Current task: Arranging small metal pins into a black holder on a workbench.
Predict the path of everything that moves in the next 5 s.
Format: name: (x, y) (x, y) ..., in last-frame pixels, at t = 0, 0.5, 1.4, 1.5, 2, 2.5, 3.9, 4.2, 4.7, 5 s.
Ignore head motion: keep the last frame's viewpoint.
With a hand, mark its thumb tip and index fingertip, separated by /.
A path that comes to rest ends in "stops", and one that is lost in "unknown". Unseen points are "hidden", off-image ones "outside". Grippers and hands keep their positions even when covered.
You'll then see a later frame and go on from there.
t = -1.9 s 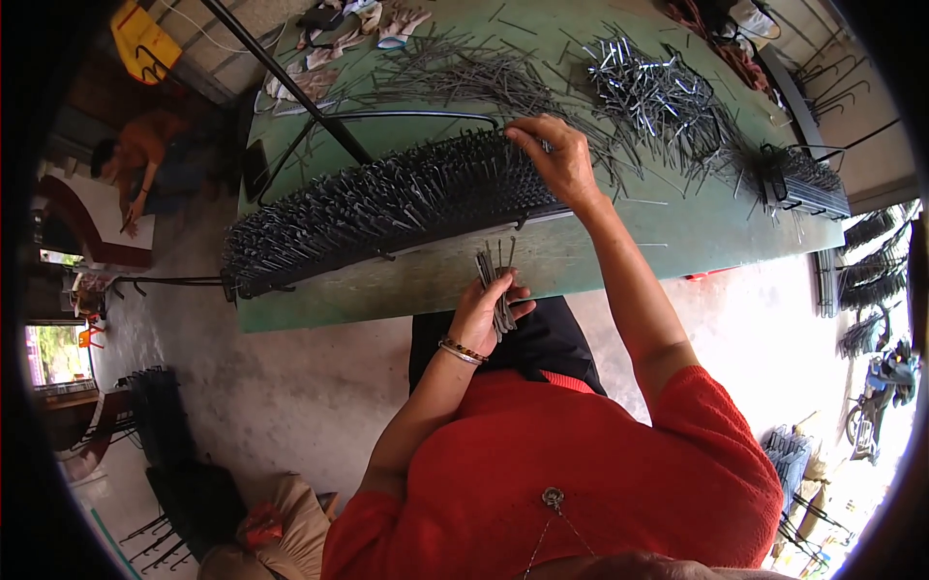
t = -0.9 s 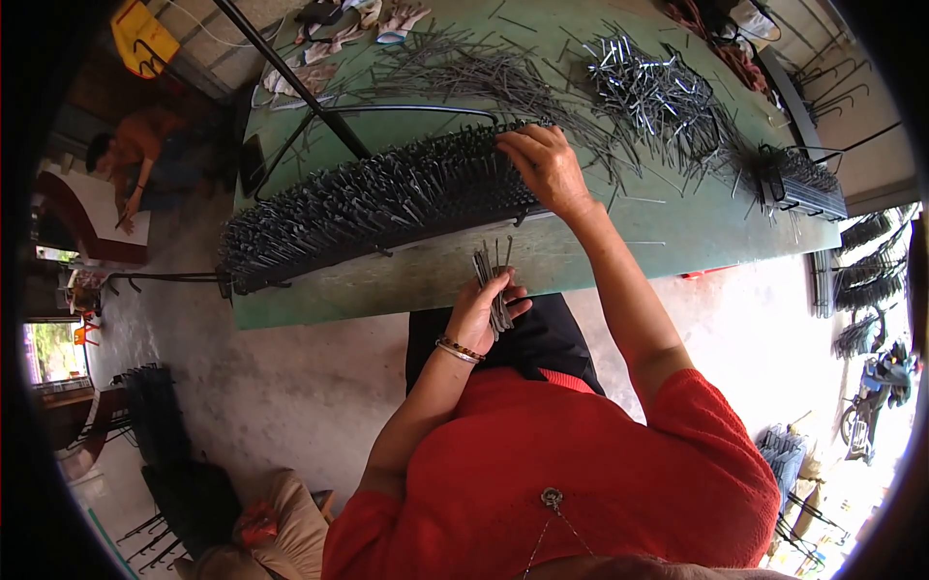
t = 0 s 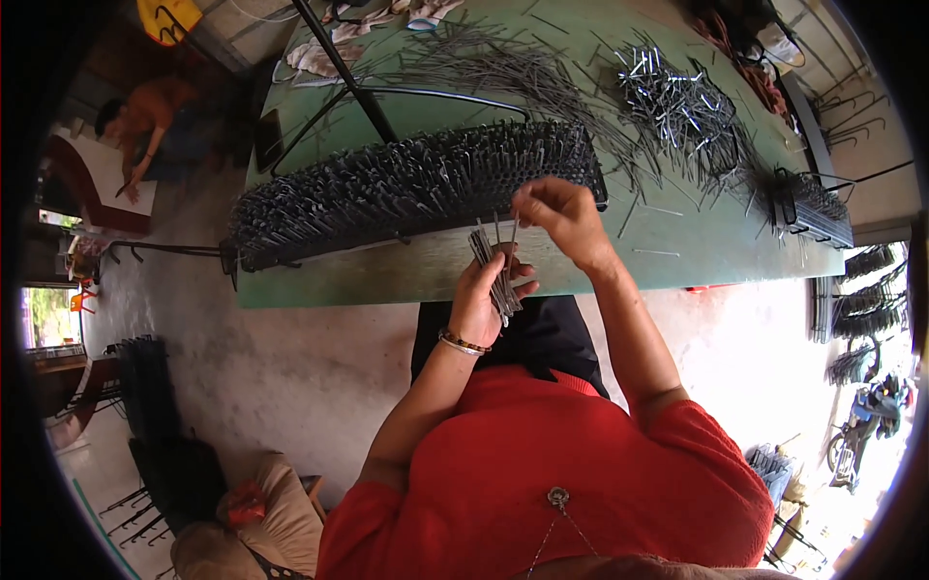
left hand: (501, 257)/(512, 249) (511, 267)/(519, 254) (511, 257)/(522, 250) (515, 262)/(527, 253) (520, 266)/(527, 254) (517, 265)/(514, 259) (509, 258)/(520, 254) (513, 264)/(525, 257) (519, 266)/(524, 255) (510, 258)/(511, 252)
right hand: (520, 198)/(517, 197) (502, 141)/(506, 126) (515, 164)/(519, 146) (514, 147)/(520, 128) (517, 140)/(524, 123) (509, 157)/(512, 142) (528, 170)/(528, 164) (525, 134)/(527, 123) (509, 161)/(509, 148) (506, 207)/(513, 200)

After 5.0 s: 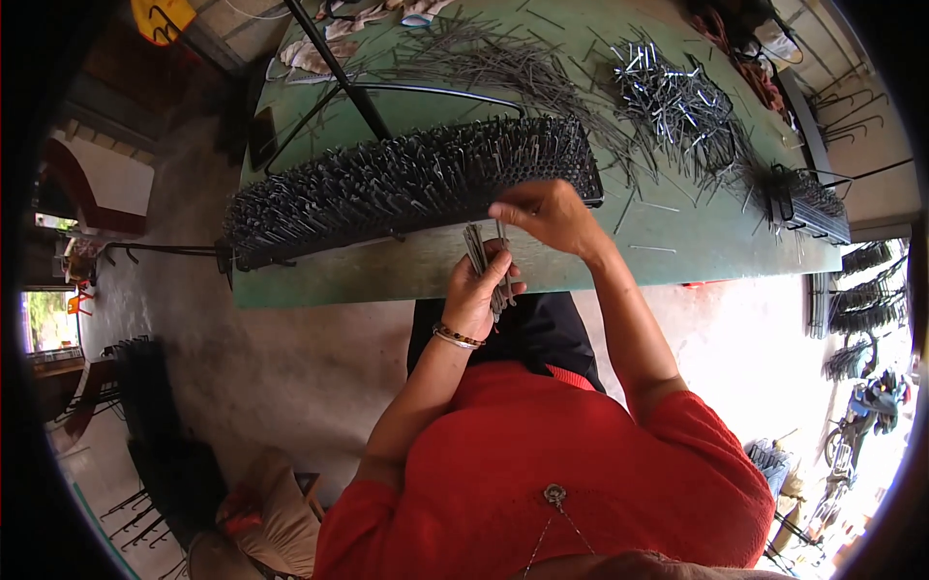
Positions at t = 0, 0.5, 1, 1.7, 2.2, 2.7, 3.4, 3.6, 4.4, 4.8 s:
bundle of metal pins: (486, 267) (482, 272) (485, 275) (485, 275) (485, 275) (487, 275) (502, 277) (501, 276) stops
left hand: (505, 256)/(506, 250) (489, 249)/(501, 249) (494, 252)/(503, 252) (497, 253)/(504, 252) (496, 255)/(504, 253) (499, 258)/(507, 253) (511, 259)/(526, 254) stops
right hand: (500, 204)/(508, 197) (500, 163)/(502, 155) (476, 150)/(478, 137) (475, 161)/(476, 150) (473, 167)/(465, 148) (478, 166)/(471, 153) (501, 220)/(506, 223) (513, 212)/(514, 222) (526, 216)/(523, 221) (543, 192)/(537, 199)

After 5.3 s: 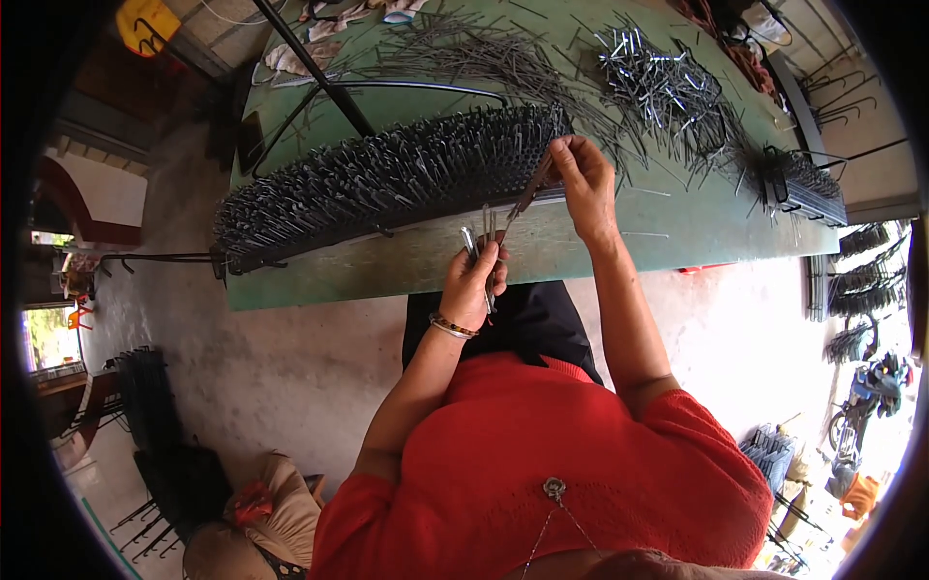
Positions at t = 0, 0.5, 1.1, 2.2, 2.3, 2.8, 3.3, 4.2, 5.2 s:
few thin metal pins: (530, 188) (505, 221) (522, 162) hidden hidden hidden hidden hidden hidden
right hand: (556, 145)/(550, 149) (515, 178)/(515, 182) (533, 130)/(534, 131) (502, 129)/(508, 119) (500, 131)/(506, 119) (498, 137)/(503, 127) (506, 135)/(511, 129) (508, 132)/(511, 127) (493, 198)/(497, 191)

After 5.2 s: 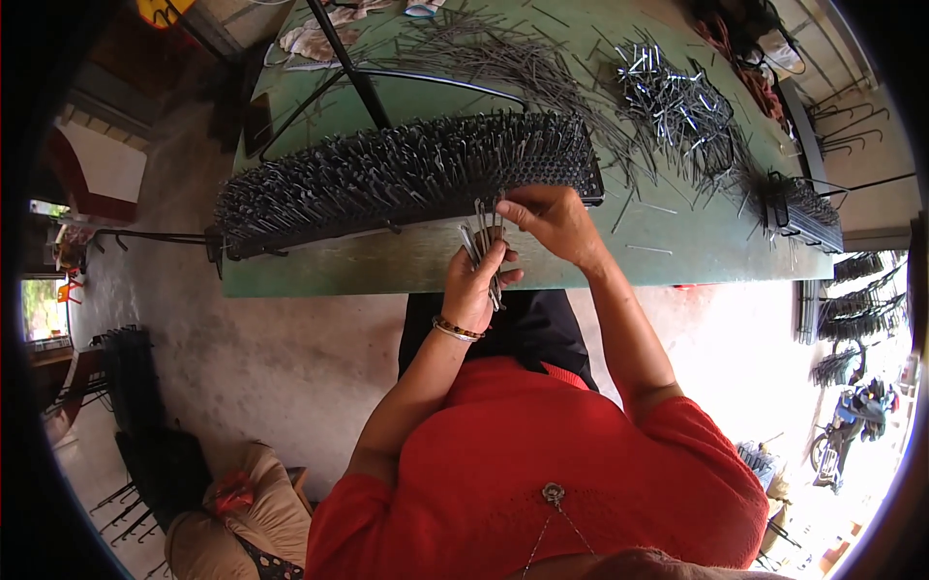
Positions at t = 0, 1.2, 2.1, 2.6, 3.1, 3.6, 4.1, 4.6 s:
right hand: (508, 202)/(511, 196) (497, 162)/(493, 145) (506, 161)/(489, 147) (514, 166)/(490, 149) (495, 200)/(494, 192) (479, 144)/(481, 129) (462, 163)/(459, 148) (461, 163)/(455, 156)

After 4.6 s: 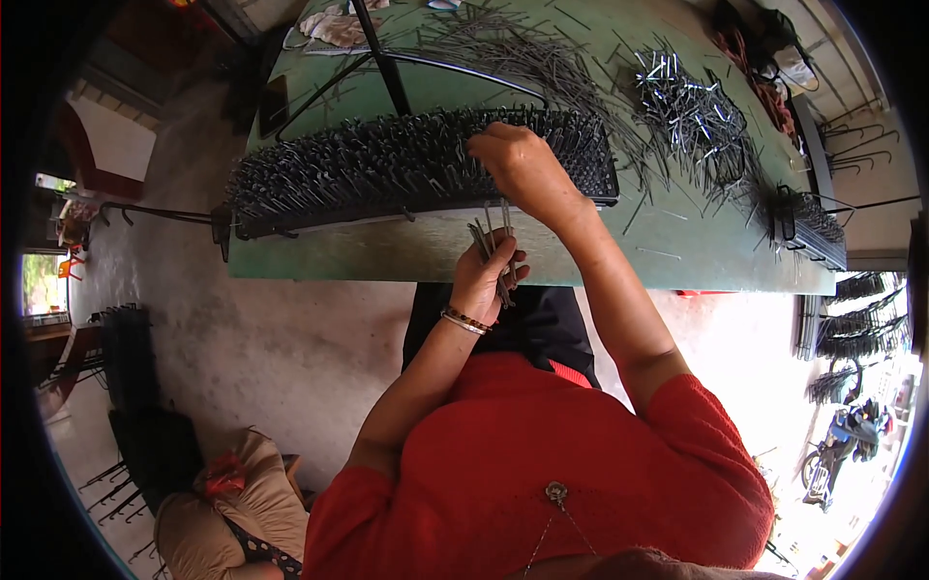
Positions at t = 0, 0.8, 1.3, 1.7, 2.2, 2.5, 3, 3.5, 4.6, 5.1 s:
right hand: (482, 155)/(477, 147) (505, 173)/(507, 171) (493, 131)/(496, 121) (504, 121)/(509, 113) (500, 131)/(505, 120) (500, 133)/(501, 122) (493, 147)/(494, 135) (502, 139)/(505, 127) (491, 152)/(493, 139) (498, 150)/(495, 138)

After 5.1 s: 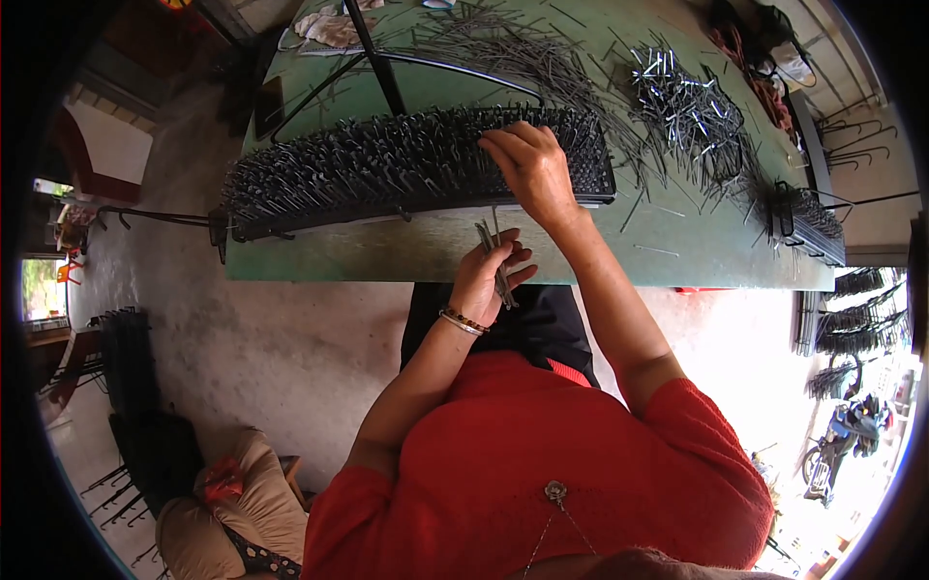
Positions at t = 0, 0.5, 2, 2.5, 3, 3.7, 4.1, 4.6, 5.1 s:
right hand: (492, 149)/(490, 137) (488, 158)/(481, 146) (508, 146)/(511, 131) (509, 178)/(516, 165) (503, 151)/(502, 147) (470, 159)/(469, 144) (475, 155)/(471, 141) (471, 168)/(464, 154) (496, 178)/(503, 165)

